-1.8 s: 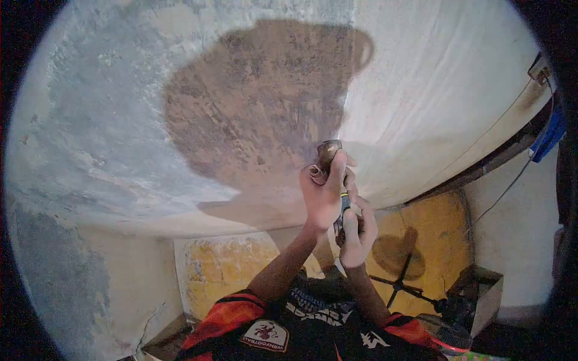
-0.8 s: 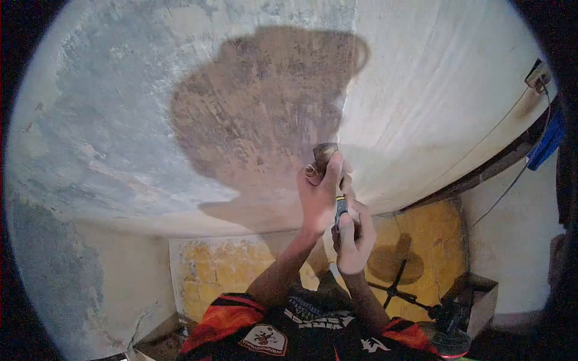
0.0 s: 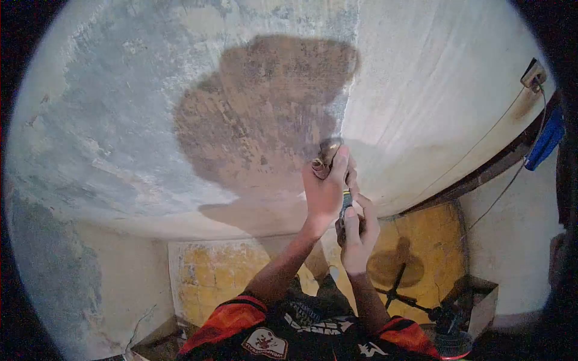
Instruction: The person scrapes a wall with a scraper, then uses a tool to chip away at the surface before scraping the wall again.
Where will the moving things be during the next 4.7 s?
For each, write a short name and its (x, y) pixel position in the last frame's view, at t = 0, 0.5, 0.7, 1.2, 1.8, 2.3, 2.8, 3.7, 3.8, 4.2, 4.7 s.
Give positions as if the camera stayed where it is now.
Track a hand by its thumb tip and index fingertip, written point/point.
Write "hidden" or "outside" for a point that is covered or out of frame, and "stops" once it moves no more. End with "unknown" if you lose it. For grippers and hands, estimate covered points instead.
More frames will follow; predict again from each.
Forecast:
metal scraper with dark and yellow handle: (345, 188) (345, 189) (347, 186) (352, 173) (342, 182) (358, 158) (365, 157) (373, 146) (367, 156) (384, 114) (372, 274)
small roll of sandpaper: (319, 166) (318, 167) (317, 161) (318, 142) (312, 155) (319, 119) (323, 113) (324, 100) (323, 113) (329, 53) (263, 262)
left hand: (345, 147)/(350, 169) (347, 139)/(350, 159) (349, 138)/(352, 160) (353, 125)/(354, 146) (343, 140)/(344, 161) (356, 113)/(360, 136) (360, 102)/(364, 129) (370, 76)/(376, 103) (370, 77)/(375, 103) (377, 46)/(387, 78) (268, 262)/(264, 262)
right hand: (352, 208)/(352, 193) (352, 206)/(352, 191) (355, 206)/(355, 189) (358, 200)/(354, 189) (347, 204)/(345, 190) (362, 194)/(361, 178) (368, 189)/(365, 172) (380, 179)/(377, 156) (376, 189)/(373, 169) (390, 165)/(383, 141) (368, 271)/(373, 270)

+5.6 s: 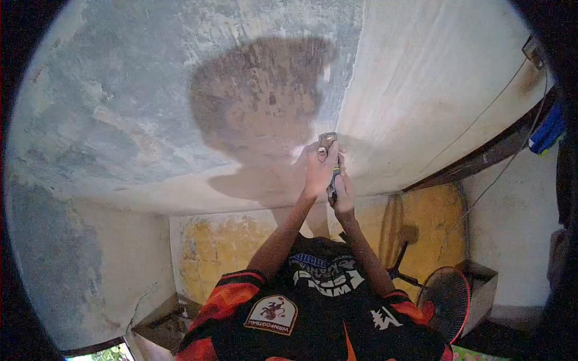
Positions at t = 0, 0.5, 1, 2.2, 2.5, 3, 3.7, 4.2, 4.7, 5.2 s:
metal scraper with dark and yellow handle: (335, 168) (338, 166) (340, 165) (342, 159) (344, 152) (345, 156) (346, 157) (344, 157) (344, 150) (350, 141)
small roll of sandpaper: (322, 153) (323, 149) (325, 150) (325, 142) (327, 134) (328, 139) (330, 140) (326, 139) (326, 130) (331, 118)
left hand: (337, 144)/(341, 153) (338, 139)/(339, 155) (339, 136)/(341, 153) (342, 129)/(345, 146) (345, 119)/(348, 136) (345, 128)/(347, 143) (346, 125)/(348, 143) (344, 126)/(346, 142) (344, 113)/(347, 131) (350, 110)/(349, 131)
right hand: (340, 175)/(332, 166) (340, 174)/(336, 164) (345, 170)/(339, 162) (346, 167)/(342, 154) (350, 159)/(343, 150) (349, 168)/(343, 158) (349, 168)/(342, 165) (346, 167)/(339, 164) (349, 158)/(346, 146) (351, 154)/(346, 145)

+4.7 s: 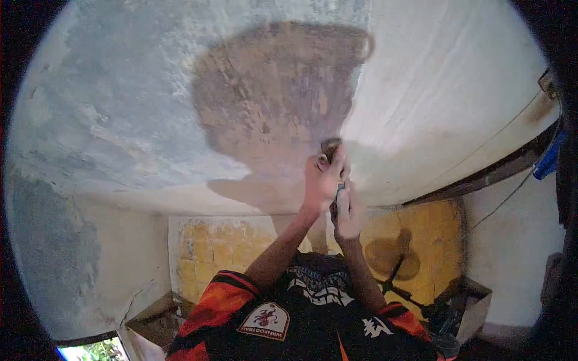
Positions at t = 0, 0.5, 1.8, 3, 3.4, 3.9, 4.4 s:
metal scraper with dark and yellow handle: (340, 181) (347, 173) (349, 175) (351, 175) (343, 176) (346, 230) (347, 252)
small roll of sandpaper: (322, 162) (329, 151) (327, 149) (331, 149) (326, 156) hidden hidden
left hand: (343, 145)/(345, 164) (349, 143)/(347, 165) (349, 137)/(349, 160) (355, 135)/(353, 159) (347, 149)/(344, 165) (241, 282)/(239, 284) (273, 242)/(272, 237)
right hand: (345, 190)/(344, 174) (347, 186)/(343, 174) (352, 186)/(344, 180) (351, 185)/(346, 172) (342, 189)/(343, 173) (357, 301)/(356, 308) (343, 256)/(345, 260)

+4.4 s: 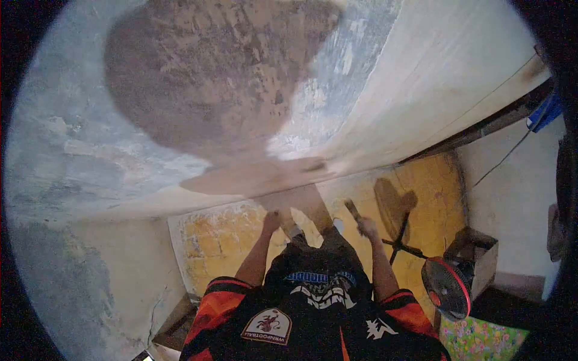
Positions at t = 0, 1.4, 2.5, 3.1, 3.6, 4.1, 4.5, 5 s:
metal scraper with dark and yellow handle: (358, 218) (338, 168) (341, 166) (344, 168) (342, 166) (345, 163) (347, 160) (351, 159)
small roll of sandpaper: hidden (326, 154) (328, 148) (332, 150) (329, 149) (326, 144) (330, 142) (333, 141)
left hand: (281, 221)/(279, 216) (340, 145)/(343, 156) (343, 141)/(344, 151) (347, 139)/(347, 155) (342, 141)/(345, 150) (341, 133)/(348, 135) (344, 131)/(348, 140) (349, 127)/(355, 139)
right hand: (355, 222)/(358, 226) (340, 173)/(332, 167) (347, 169)/(340, 175) (347, 170)/(340, 178) (346, 173)/(338, 176) (350, 178)/(352, 158) (350, 173)/(350, 154) (356, 168)/(355, 149)

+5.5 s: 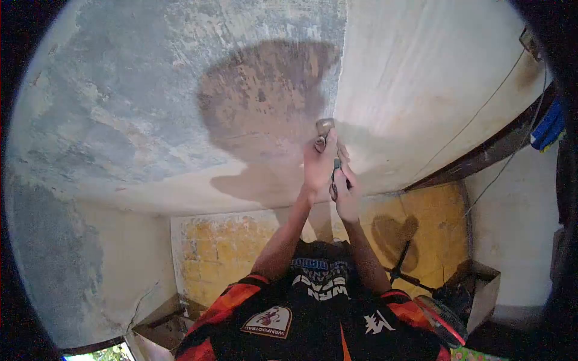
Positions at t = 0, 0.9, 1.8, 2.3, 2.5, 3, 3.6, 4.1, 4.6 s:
small roll of sandpaper: (320, 143) (316, 140) (318, 141) (317, 139) (315, 129) (318, 134) (320, 129) stops
left hand: (334, 136)/(340, 151) (334, 128)/(341, 135) (333, 127)/(341, 136) (333, 126)/(340, 137) (331, 120)/(337, 130) (334, 124)/(340, 133) (339, 118)/(344, 131) stops

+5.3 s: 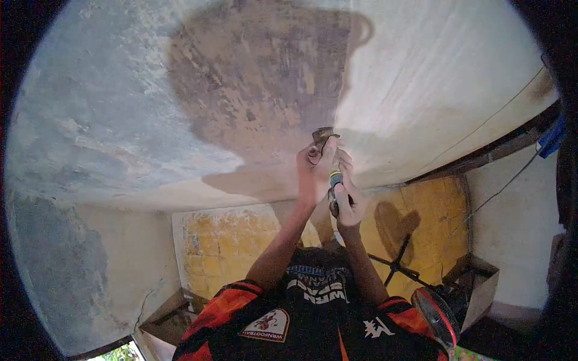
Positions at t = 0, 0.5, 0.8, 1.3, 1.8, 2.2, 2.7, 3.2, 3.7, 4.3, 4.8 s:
metal scraper with dark and yellow handle: (334, 171) (335, 169) (334, 167) (342, 156) (341, 153) (349, 148) (350, 139) (359, 134) (356, 119) (347, 144) (350, 141)
small roll of sandpaper: (313, 154) (313, 149) (312, 148) (318, 130) (314, 128) (316, 117) (314, 109) (321, 101) (306, 77) (314, 126) (317, 122)
left hand: (334, 137)/(342, 146) (334, 134)/(341, 145) (332, 133)/(338, 143) (340, 115)/(347, 131) (341, 107)/(349, 122) (345, 100)/(356, 118) (343, 87)/(354, 106) (351, 69)/(360, 94) (351, 59)/(360, 83) (348, 100)/(363, 109) (348, 96)/(360, 111)
right hand: (341, 183)/(345, 161) (338, 184)/(338, 165) (337, 183)/(338, 163) (343, 175)/(345, 152) (349, 172)/(348, 149) (353, 171)/(352, 146) (354, 166)/(354, 138) (361, 159)/(359, 128) (363, 153)/(360, 119) (360, 178)/(356, 141) (360, 169)/(354, 139)

